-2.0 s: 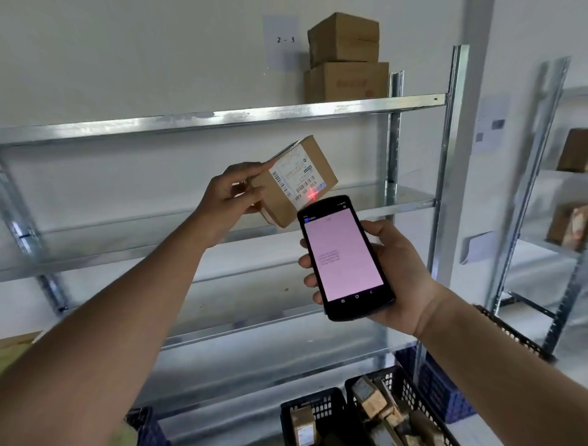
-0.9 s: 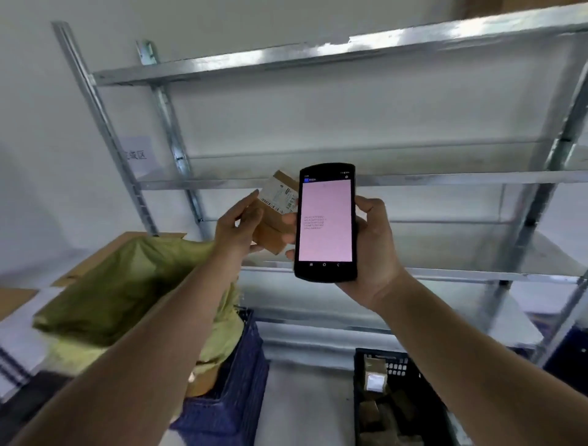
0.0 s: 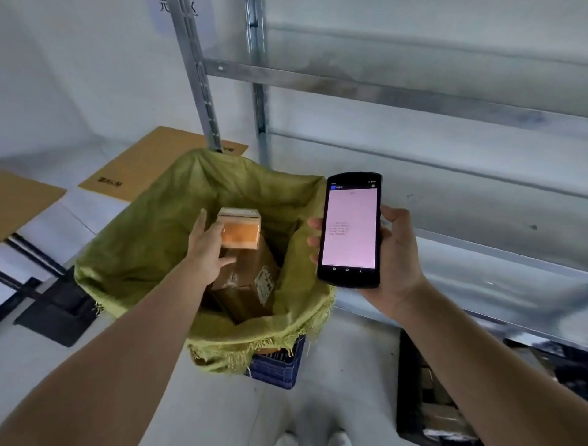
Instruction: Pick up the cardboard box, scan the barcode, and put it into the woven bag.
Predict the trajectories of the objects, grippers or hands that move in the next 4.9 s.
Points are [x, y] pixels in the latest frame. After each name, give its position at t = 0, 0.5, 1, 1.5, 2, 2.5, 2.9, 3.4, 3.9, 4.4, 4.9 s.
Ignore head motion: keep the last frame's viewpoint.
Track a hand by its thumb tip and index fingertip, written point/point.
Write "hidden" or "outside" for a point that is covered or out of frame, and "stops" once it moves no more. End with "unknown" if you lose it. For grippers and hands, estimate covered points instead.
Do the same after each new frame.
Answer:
black handheld barcode scanner: [351, 230] [417, 248] outside outside [545, 374] [485, 385] [481, 383] [525, 387] outside outside hidden
cardboard box with white label: [444, 348] [444, 348] [444, 348] [444, 348] [444, 348] [445, 344] [440, 344] [485, 339] outside outside outside
left hand: [223, 220]/[205, 210] [313, 220]/[313, 219] [494, 306]/[489, 304] [561, 353]/[552, 353] [494, 329]/[493, 328] [442, 347]/[449, 335] [440, 347]/[449, 336] [486, 326]/[492, 316] outside outside outside
right hand: [372, 208]/[327, 206] [448, 236]/[398, 227] outside outside [569, 378]/[534, 358] [502, 387]/[478, 374] [495, 384]/[473, 372] [544, 387]/[509, 372] outside outside unknown

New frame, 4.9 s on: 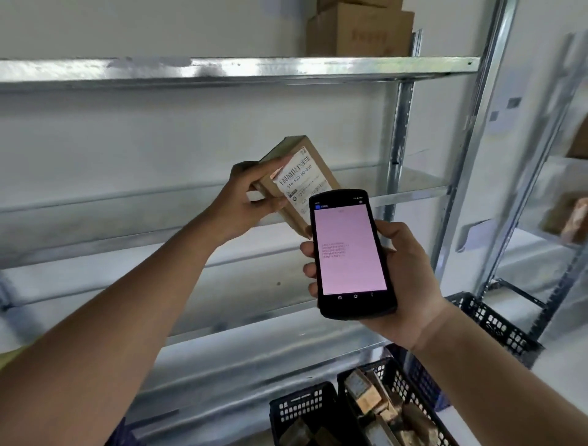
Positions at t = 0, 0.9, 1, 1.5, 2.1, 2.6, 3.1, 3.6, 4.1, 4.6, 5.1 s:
black handheld barcode scanner: [351, 254] [297, 254] [249, 269] outside outside [120, 391] [319, 437] outside outside outside [356, 442]
cardboard box with white label: [296, 182] [238, 206] [188, 242] outside hidden hidden hidden hidden hidden hidden hidden
cardboard box with torn label: outside outside outside outside outside outside outside outside outside outside [323, 418]
left hand: [280, 206]/[285, 159] [231, 225]/[227, 181] [181, 260]/[175, 216] outside outside [90, 355]/[101, 350] [268, 404]/[274, 397] [320, 432]/[325, 422] outside outside [319, 428]/[325, 404]
right hand: [364, 220]/[305, 228] [314, 220]/[258, 226] [266, 238]/[215, 247] outside outside [138, 368]/[114, 371] [341, 418]/[305, 420] [379, 441]/[351, 435] outside outside [365, 429]/[342, 434]

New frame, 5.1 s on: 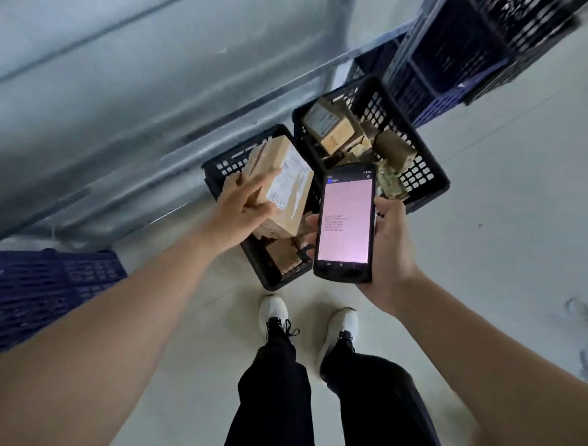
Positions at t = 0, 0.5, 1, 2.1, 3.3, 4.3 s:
cardboard box with torn label: [277, 187] outside hidden hidden hidden hidden

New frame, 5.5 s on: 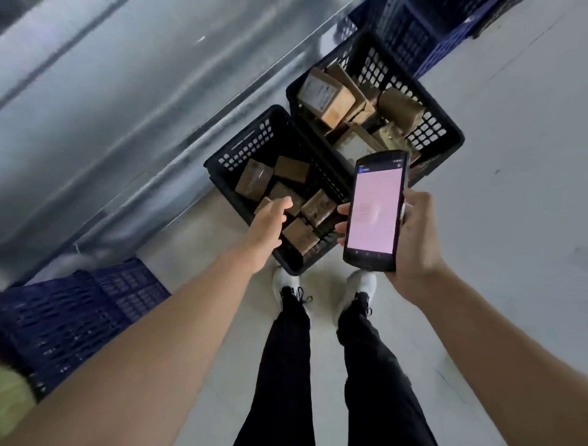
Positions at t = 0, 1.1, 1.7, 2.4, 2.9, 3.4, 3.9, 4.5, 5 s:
black handheld barcode scanner: [376, 211] [332, 214] [357, 220] hidden hidden hidden hidden hidden hidden
flat cardboard box with wide label: [300, 235] [307, 236] [273, 190] hidden hidden hidden hidden hidden hidden
left hand: [287, 200]/[294, 204] [304, 213]/[290, 222] [280, 227]/[256, 179] unknown
right hand: [400, 192]/[346, 199] [339, 204]/[319, 218] [381, 197]/[323, 222] unknown

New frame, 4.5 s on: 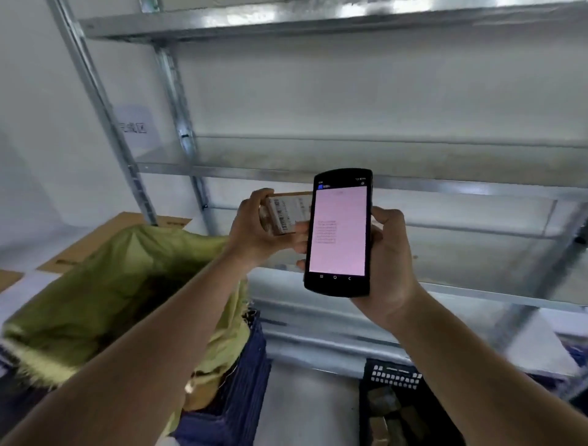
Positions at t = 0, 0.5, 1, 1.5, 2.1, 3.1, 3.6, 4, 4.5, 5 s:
black handheld barcode scanner: [339, 232] [189, 239] [208, 244] [339, 327] [499, 438] outside outside [519, 394] outside outside
flat cardboard box with wide label: [288, 213] [161, 269] hidden hidden hidden hidden hidden hidden hidden hidden
cardboard box with blacked-out label: hidden hidden hidden hidden hidden outside [435, 432] [478, 368] outside outside
left hand: [304, 239]/[278, 196] [165, 273]/[143, 253] [186, 242]/[191, 247] [314, 292]/[319, 297] [433, 381]/[438, 392] outside outside/[426, 415] [462, 386]/[467, 352] [549, 334]/[547, 272] outside
right hand: [363, 209]/[313, 210] [197, 221]/[179, 228] [219, 230]/[202, 233] [362, 322]/[335, 310] [530, 442]/[484, 418] outside outside/[459, 437] [542, 394]/[500, 380] outside outside

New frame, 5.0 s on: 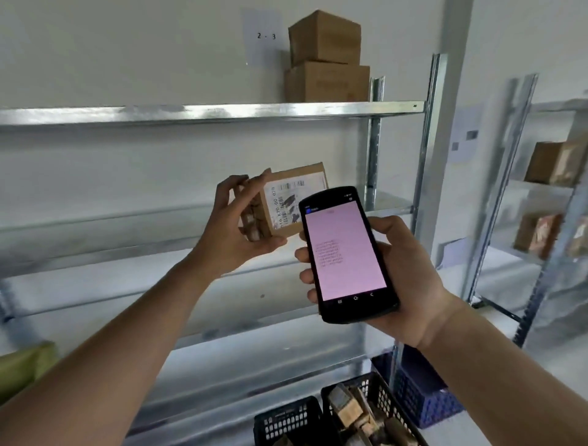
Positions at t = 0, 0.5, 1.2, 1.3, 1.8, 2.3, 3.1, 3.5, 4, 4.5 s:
black handheld barcode scanner: [347, 255] [308, 263] [164, 290] [112, 313] outside outside [122, 377] [260, 394] [296, 399] [314, 440]
cardboard box with blacked-out label: [286, 201] [243, 185] [38, 297] outside outside outside outside hidden hidden hidden
left hand: [280, 243]/[265, 176] [262, 235]/[250, 161] [144, 303]/[102, 244] [97, 338]/[50, 288] outside outside [111, 354]/[124, 361] [233, 385]/[237, 392] [274, 404]/[277, 412] outside
right hand: [358, 218]/[304, 232] [319, 217]/[253, 231] [193, 261]/[130, 275] [143, 283]/[72, 304] outside outside [143, 357]/[119, 362] [278, 379]/[251, 384] [309, 390]/[290, 390] [323, 432]/[308, 434]

